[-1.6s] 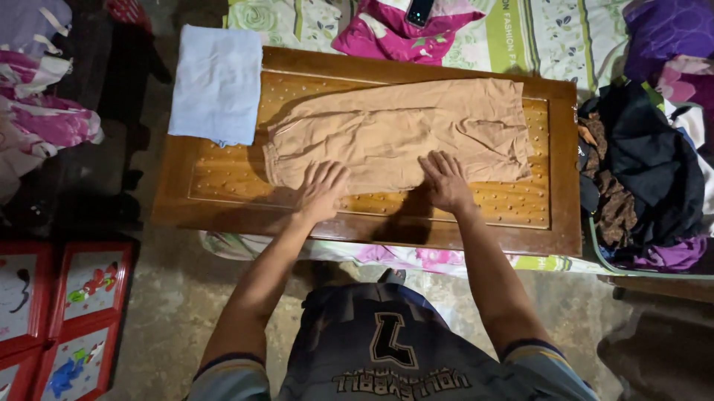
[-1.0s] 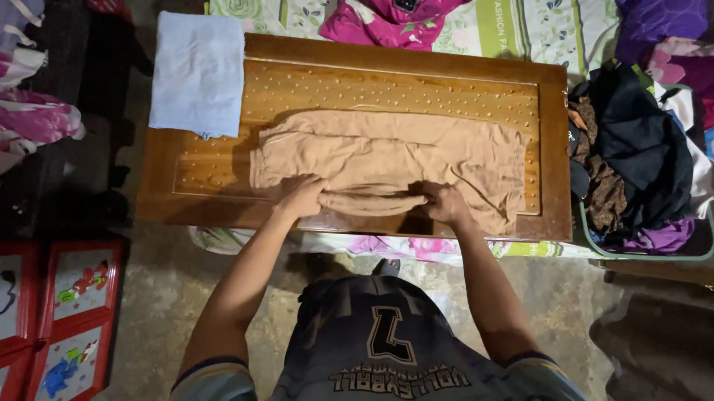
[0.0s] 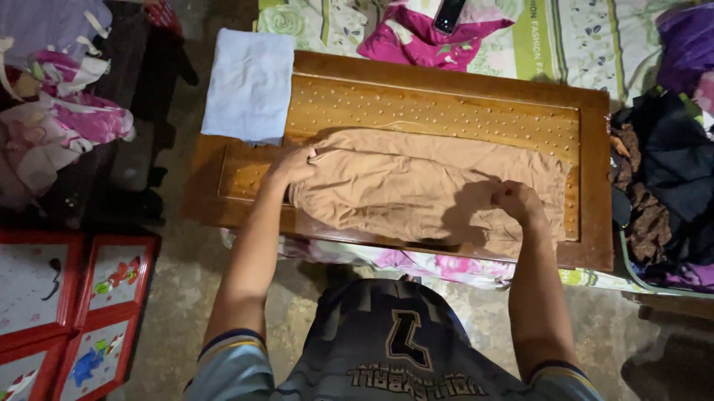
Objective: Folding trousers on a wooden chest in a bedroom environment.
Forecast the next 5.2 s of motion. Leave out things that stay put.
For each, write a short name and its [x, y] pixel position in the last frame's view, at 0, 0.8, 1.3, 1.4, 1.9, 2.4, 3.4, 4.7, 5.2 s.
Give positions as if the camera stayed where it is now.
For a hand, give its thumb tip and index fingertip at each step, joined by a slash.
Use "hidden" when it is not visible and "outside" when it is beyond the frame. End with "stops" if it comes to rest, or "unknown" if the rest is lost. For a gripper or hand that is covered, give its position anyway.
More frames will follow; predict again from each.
tan trousers: [430, 187] [421, 182] [418, 176] [420, 178] [426, 181] [427, 181] [441, 185] [418, 183] [414, 185]
left hand: [314, 169]/[314, 158] [346, 163]/[342, 145] [404, 192]/[411, 171] [422, 199]/[426, 179] [470, 218]/[465, 213] [487, 230]/[496, 218] [493, 221]/[504, 211] [452, 188]/[456, 145] [455, 191]/[455, 141]
right hand: [493, 190]/[498, 192] [470, 181]/[478, 161] [510, 208]/[523, 193] [515, 210]/[529, 198] [550, 206]/[555, 199] [544, 219]/[544, 215] [552, 223]/[555, 222] [531, 167]/[523, 168] [532, 168]/[535, 166]

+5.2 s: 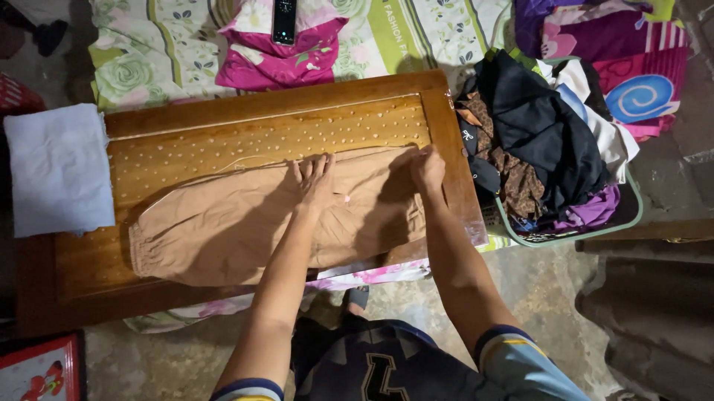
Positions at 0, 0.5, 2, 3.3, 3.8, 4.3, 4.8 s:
left hand: [347, 201]/[330, 152] [352, 195]/[344, 168] [289, 200]/[271, 178] [314, 215]/[302, 192] [311, 220]/[298, 196] [255, 234]/[237, 214] [254, 223]/[246, 201]
right hand: [417, 153]/[421, 150] [365, 187]/[365, 162] [363, 172]/[372, 147] [369, 207]/[377, 181] [359, 213]/[365, 187] [352, 211]/[355, 186] [273, 219]/[274, 192]

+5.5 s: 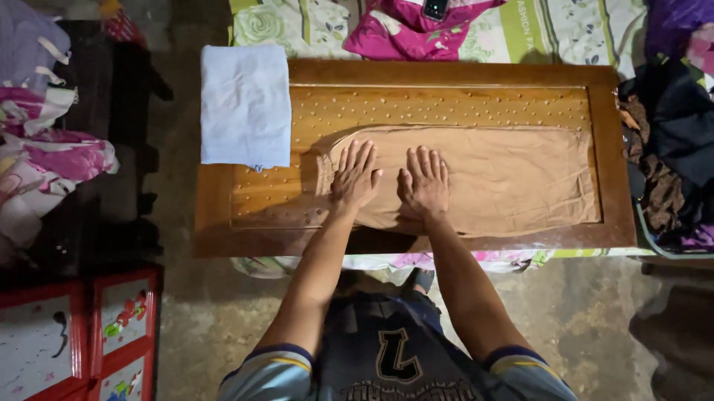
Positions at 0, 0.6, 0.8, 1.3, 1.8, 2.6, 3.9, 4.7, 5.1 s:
tan trousers: [457, 180] [456, 182] [461, 182] [476, 178] [496, 177] [481, 171] [433, 181] stops
left hand: [380, 171]/[373, 145] [327, 164]/[304, 149] [328, 160]/[308, 154] [343, 146]/[347, 138] [392, 152]/[394, 141] [461, 186]/[455, 156] [463, 179]/[464, 150] [464, 171]/[451, 146] [429, 178]/[413, 153]
right hand: [405, 172]/[411, 149] [372, 173]/[373, 151] [343, 187]/[339, 170] [364, 175]/[366, 164] [455, 170]/[456, 162] [501, 172]/[514, 180] [474, 177]/[483, 149] [476, 173]/[483, 148] [441, 181]/[448, 155]

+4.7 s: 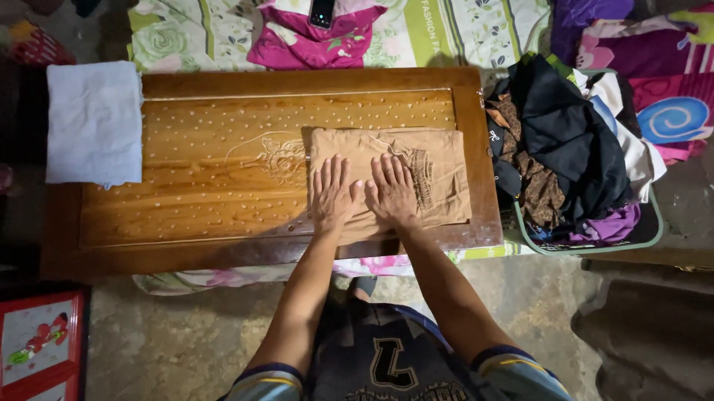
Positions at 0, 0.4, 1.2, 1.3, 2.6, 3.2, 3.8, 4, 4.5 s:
tan trousers: [388, 182] [388, 182] [388, 182] [388, 182] [334, 197] [346, 189] [346, 198] [348, 197] [331, 190]
left hand: [359, 183]/[345, 159] [328, 191]/[311, 167] [293, 198]/[292, 169] [299, 196]/[301, 166] [287, 175]/[274, 146] [380, 181]/[381, 146] [361, 190]/[356, 164] [366, 194]/[357, 164] [351, 198]/[356, 165]
right hand: [370, 183]/[376, 159] [339, 194]/[345, 168] [310, 203]/[313, 174] [309, 201]/[313, 175] [329, 182]/[326, 168] [391, 184]/[371, 178] [391, 188]/[385, 202] [392, 189]/[387, 198] [378, 190]/[387, 180]

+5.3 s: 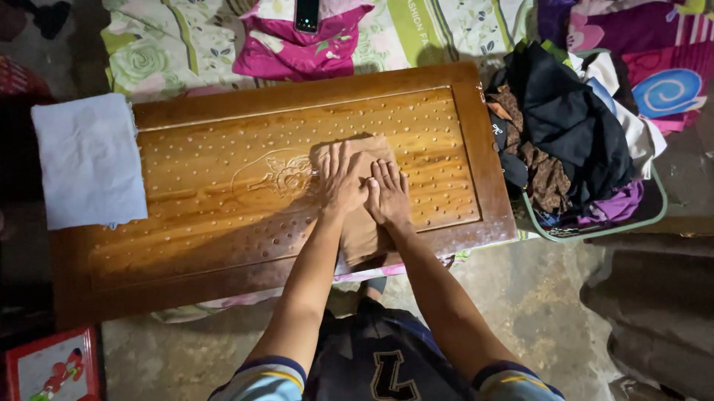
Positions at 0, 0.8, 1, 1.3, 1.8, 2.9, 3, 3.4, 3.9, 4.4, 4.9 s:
tan trousers: [361, 198] [361, 198] [361, 198] [361, 198] [361, 198] [361, 198] [361, 198] [359, 198] [356, 198] [338, 209] [331, 214]
left hand: [369, 181]/[361, 152] [366, 189]/[354, 170] [360, 208]/[349, 182] [358, 200]/[348, 176] [358, 202]/[344, 177] [354, 195]/[355, 172] [353, 192]/[354, 170] [345, 197]/[334, 176] [339, 196]/[327, 172] [288, 178]/[306, 180] [264, 191]/[279, 187]
right hand: [373, 182]/[377, 162] [365, 183]/[372, 159] [364, 182]/[371, 159] [362, 195]/[367, 168] [365, 203]/[369, 175] [363, 201]/[362, 176] [363, 200]/[362, 176] [391, 186]/[400, 184] [396, 186]/[406, 195] [317, 211]/[309, 208] [367, 189]/[391, 181]

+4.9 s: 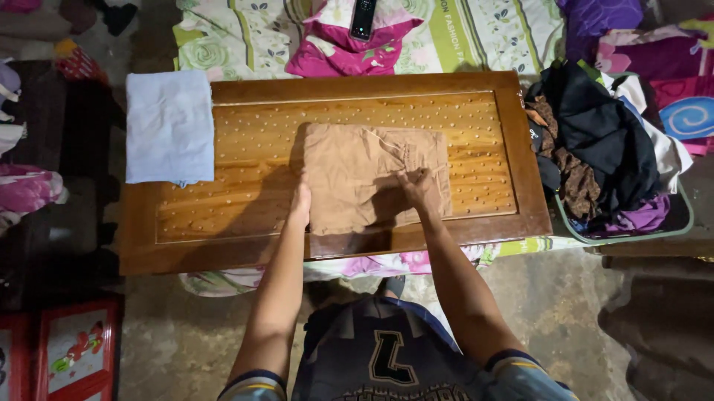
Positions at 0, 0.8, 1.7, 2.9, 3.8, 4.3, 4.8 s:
tan trousers: [375, 178] [411, 173] [395, 176] [348, 134] [397, 175] [396, 172] [375, 167]
left hand: [304, 170]/[316, 170] [341, 163]/[322, 157] [332, 170]/[318, 164] [272, 152]/[283, 145] [335, 162]/[320, 159] [341, 167]/[339, 159] [326, 160]/[337, 171]
right hand: [400, 174]/[421, 169] [480, 167]/[486, 164] [412, 179]/[420, 154] [408, 130]/[413, 134] [456, 167]/[453, 175] [447, 171]/[441, 173] [389, 170]/[385, 142]

